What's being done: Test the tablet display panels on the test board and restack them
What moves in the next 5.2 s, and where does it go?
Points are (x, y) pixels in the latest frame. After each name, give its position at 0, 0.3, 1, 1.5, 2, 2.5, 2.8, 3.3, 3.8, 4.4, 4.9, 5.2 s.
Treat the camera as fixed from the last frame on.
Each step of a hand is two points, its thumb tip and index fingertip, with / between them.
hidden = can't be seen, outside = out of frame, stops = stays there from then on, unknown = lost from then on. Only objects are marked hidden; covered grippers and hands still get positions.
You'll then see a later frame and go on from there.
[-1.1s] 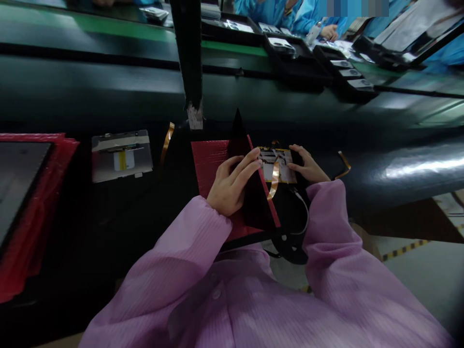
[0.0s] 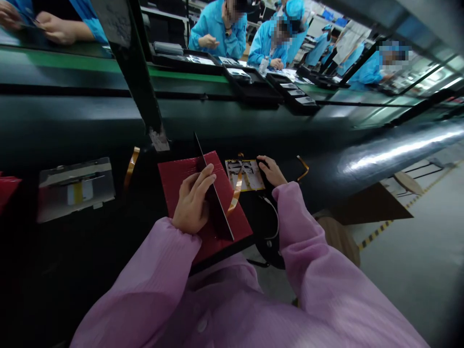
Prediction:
right hand: (259, 163)/(254, 158) (256, 169)/(253, 160) (257, 174)/(253, 161) stops

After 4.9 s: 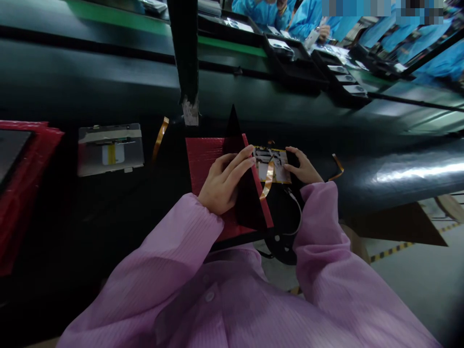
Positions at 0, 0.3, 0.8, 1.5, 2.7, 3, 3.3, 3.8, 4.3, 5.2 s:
left hand: (236, 180)/(256, 159) (236, 181)/(255, 159) (237, 180)/(258, 159) (239, 181)/(259, 158) (237, 180)/(260, 158) (235, 180)/(261, 158) (235, 181)/(259, 158) (237, 181)/(257, 159) (236, 181)/(256, 159) (230, 179)/(246, 159)

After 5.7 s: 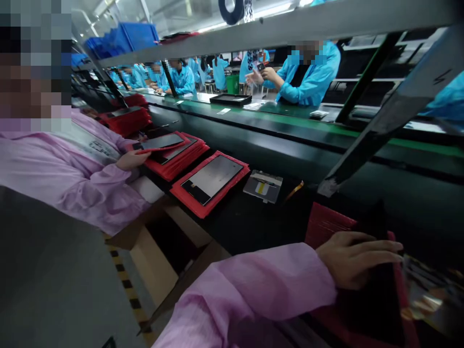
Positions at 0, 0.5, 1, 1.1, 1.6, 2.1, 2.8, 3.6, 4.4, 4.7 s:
black tablet display panel: (377, 276) (375, 273) (392, 276) (395, 277) (393, 271) (393, 273) (397, 278) (397, 277) (401, 274) (402, 274)
left hand: (370, 264)/(392, 257) (362, 268)/(392, 259) (365, 270)/(410, 265) (365, 271)/(413, 267) (381, 279)/(414, 267) (377, 275)/(413, 266) (376, 275)/(420, 270) (374, 275)/(422, 270) (387, 287)/(427, 272) (391, 291)/(426, 271)

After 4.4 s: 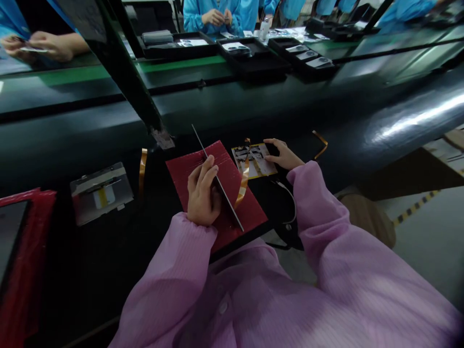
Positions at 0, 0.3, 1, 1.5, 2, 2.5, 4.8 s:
black tablet display panel: (217, 178) (217, 178) (217, 178) (217, 178) (218, 180) (218, 181) (230, 171)
left hand: (222, 191)/(218, 166) (224, 191)/(217, 167) (224, 191)/(218, 166) (222, 191)/(218, 166) (214, 190)/(218, 167) (213, 189)/(218, 167) (223, 183)/(218, 185)

